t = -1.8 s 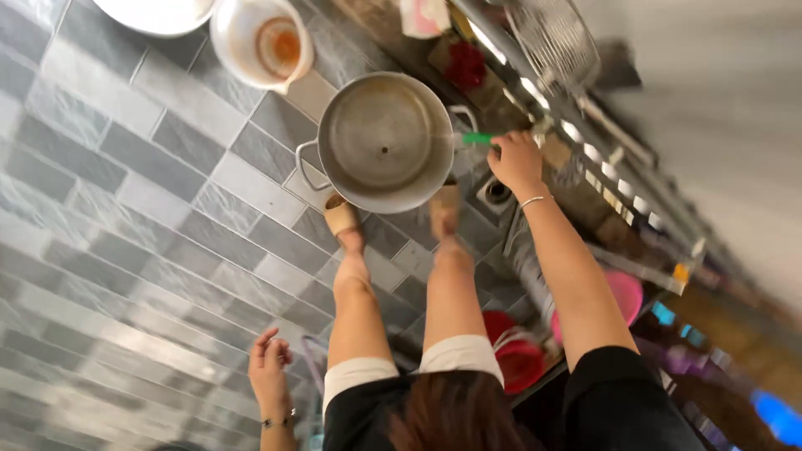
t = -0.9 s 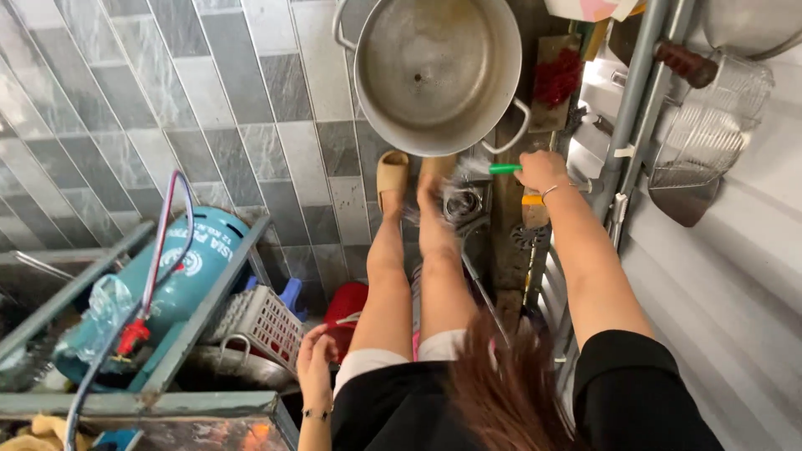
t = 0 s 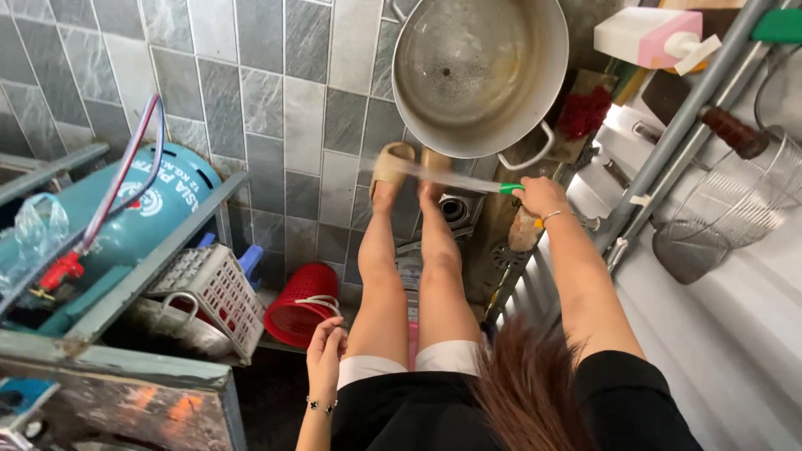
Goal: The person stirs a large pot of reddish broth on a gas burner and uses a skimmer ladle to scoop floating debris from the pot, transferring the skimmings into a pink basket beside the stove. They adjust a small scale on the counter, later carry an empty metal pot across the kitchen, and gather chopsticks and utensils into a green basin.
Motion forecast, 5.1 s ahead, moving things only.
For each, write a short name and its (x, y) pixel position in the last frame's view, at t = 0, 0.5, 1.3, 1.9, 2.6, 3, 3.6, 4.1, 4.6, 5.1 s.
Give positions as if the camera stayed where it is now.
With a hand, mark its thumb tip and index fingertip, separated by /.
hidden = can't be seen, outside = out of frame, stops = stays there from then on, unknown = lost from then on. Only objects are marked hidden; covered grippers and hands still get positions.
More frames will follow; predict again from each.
short green hose: (511, 189) (511, 192) (508, 192) (529, 169) (535, 185) stops
left hand: (337, 330)/(340, 320) (346, 341)/(349, 331) (351, 344)/(354, 333) (355, 348)/(358, 337) (345, 340)/(347, 328) (343, 337)/(346, 326) (327, 332)/(328, 319) (354, 358)/(359, 341) (321, 384)/(325, 364) (178, 424)/(179, 403)
right hand: (513, 192)/(524, 191) (511, 192)/(521, 191) (507, 194)/(518, 192) (524, 177)/(533, 170) (524, 232)/(522, 228) (500, 220)/(495, 217) (495, 185)/(509, 155) (466, 243)/(474, 222) (469, 304)/(470, 294) outside

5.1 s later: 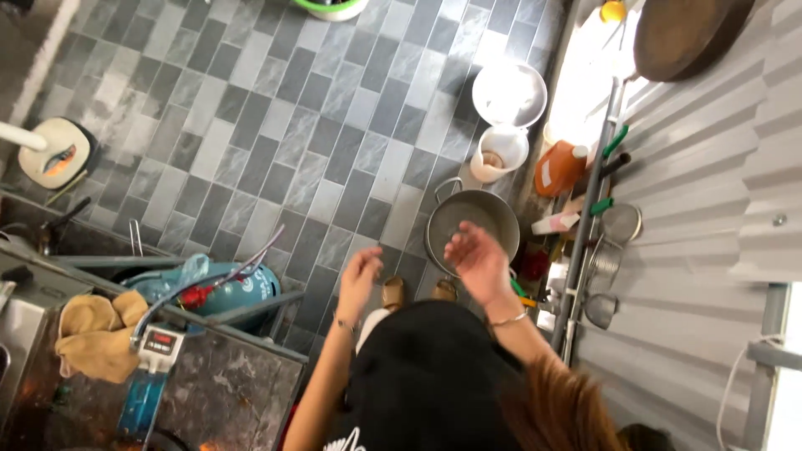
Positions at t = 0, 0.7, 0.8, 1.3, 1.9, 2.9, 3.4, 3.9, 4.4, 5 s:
left hand: (376, 263)/(380, 253) (384, 275)/(388, 268) (383, 275)/(386, 268) (387, 273)/(390, 267) (368, 287)/(370, 281) (347, 303)/(348, 295) (357, 302)/(358, 294) (353, 303)/(353, 294) (333, 312)/(334, 304) (323, 290)/(325, 283)
right hand: (483, 232)/(467, 228) (464, 274)/(446, 275) (461, 272)/(441, 274) (469, 275)/(451, 275) (488, 247)/(477, 249) (434, 259)/(430, 254) (449, 254)/(445, 249) (433, 267)/(430, 254) (404, 273)/(400, 271) (406, 254)/(401, 252)

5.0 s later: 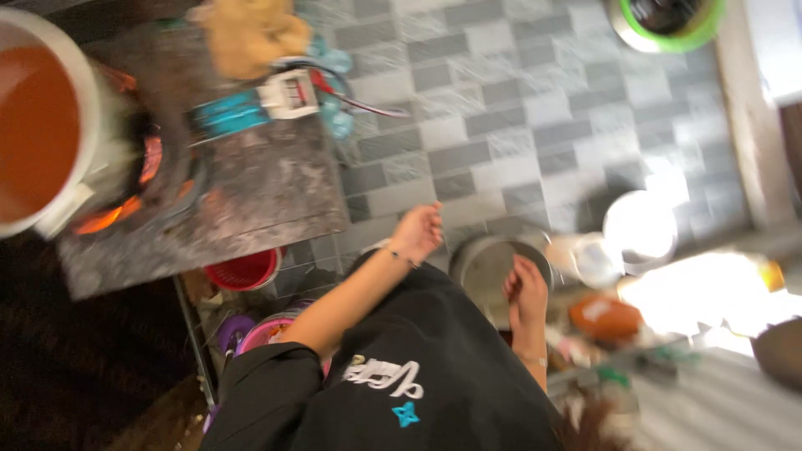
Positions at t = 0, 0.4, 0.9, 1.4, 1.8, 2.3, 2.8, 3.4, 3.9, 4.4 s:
left hand: (432, 210)/(437, 207) (436, 182)/(440, 179) (419, 193)/(421, 190) (467, 217)/(470, 217) (489, 224)/(491, 222) (519, 203)/(520, 208) (600, 89)/(599, 92) (629, 125)/(633, 125) (617, 187)/(621, 189) (588, 240)/(589, 243)
right hand: (519, 265)/(515, 258) (613, 291)/(607, 294) (632, 392)/(624, 397) (589, 384)/(588, 381) (611, 420)/(609, 415) (587, 335)/(584, 331) (632, 271)/(629, 264) (573, 269)/(570, 265) (549, 307)/(541, 292) (545, 307)/(543, 298)

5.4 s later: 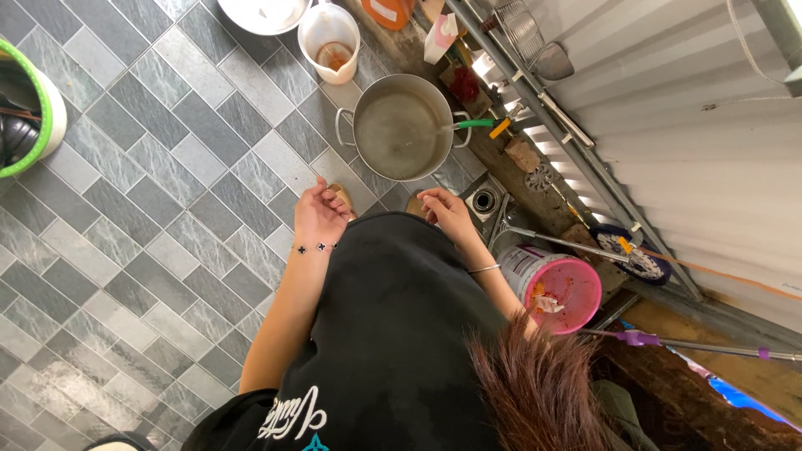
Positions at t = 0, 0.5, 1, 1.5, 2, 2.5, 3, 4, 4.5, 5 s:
left hand: (321, 186)/(322, 180) (327, 188)/(328, 182) (324, 192)/(326, 186) (326, 189)/(328, 185) (327, 190)/(329, 184) (327, 195)/(329, 191) (326, 200)/(327, 192) (328, 202)/(329, 198) (326, 203)/(327, 197) (320, 203)/(322, 197)

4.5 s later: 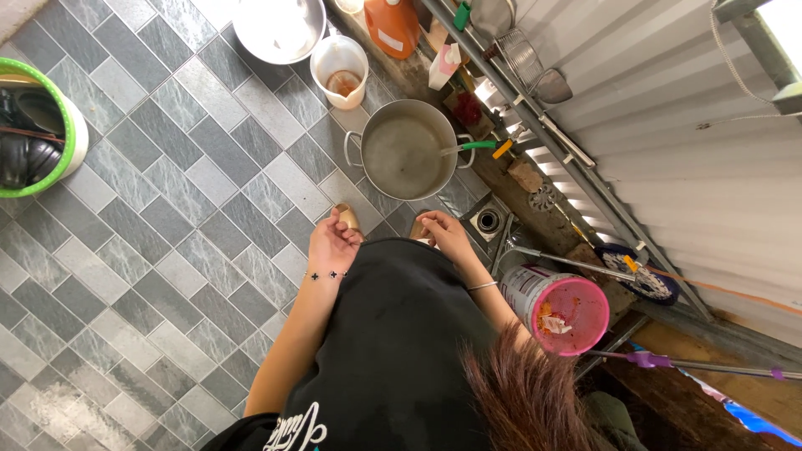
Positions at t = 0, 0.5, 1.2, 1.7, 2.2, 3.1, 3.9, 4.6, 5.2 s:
orange tap lever: (503, 149) (503, 149) (503, 149) (503, 149) (503, 149) (503, 149) (503, 149) (514, 159) (533, 166)
left hand: (335, 217)/(336, 212) (330, 218)/(332, 212) (320, 214)/(321, 212) (313, 215)/(314, 212) (310, 211)/(311, 208) (319, 232)/(320, 230) (337, 158)/(339, 160) (343, 206)/(346, 206) (376, 172)/(377, 173)
right hand: (425, 220)/(419, 221) (432, 227)/(425, 228) (441, 228)/(432, 230) (431, 223)/(423, 227) (427, 226)/(420, 228) (491, 181)/(484, 183) (485, 158)/(480, 161) (499, 159)/(500, 169) (512, 166)/(514, 179)

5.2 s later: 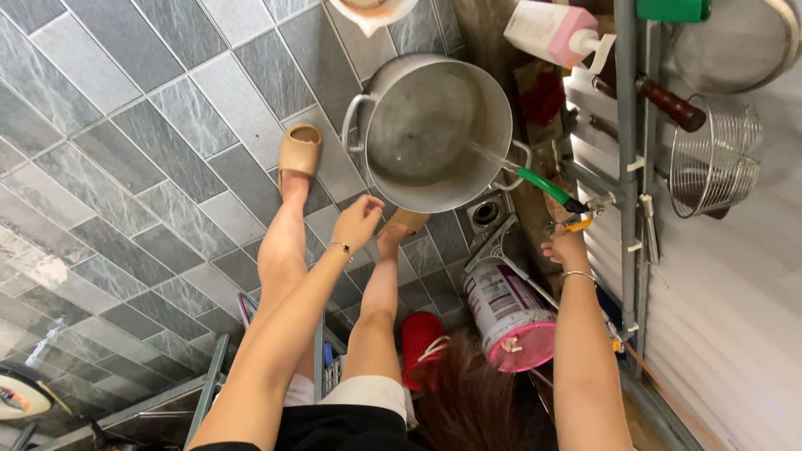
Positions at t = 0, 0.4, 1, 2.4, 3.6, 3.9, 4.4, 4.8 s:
large metal pot with two handles: (437, 135) (437, 135) (437, 135) (429, 136) (383, 239) (395, 252) (394, 268) (409, 284)
orange tap lever: (578, 225) (577, 221) (568, 229) (584, 203) hidden hidden hidden hidden
left hand: (376, 207)/(376, 202) (355, 200)/(357, 194) (335, 202)/(340, 200) (333, 115)/(331, 114) (352, 174)/(350, 169) (353, 196)/(350, 193) (350, 226)/(344, 205) (341, 254)/(334, 221)
right hand: (556, 223)/(550, 237) (556, 220)/(548, 233) (548, 230)/(538, 239) (495, 179)/(503, 173) (370, 299)/(378, 294) (394, 302)/(399, 299) (401, 311)/(403, 313) (382, 316)/(389, 319)

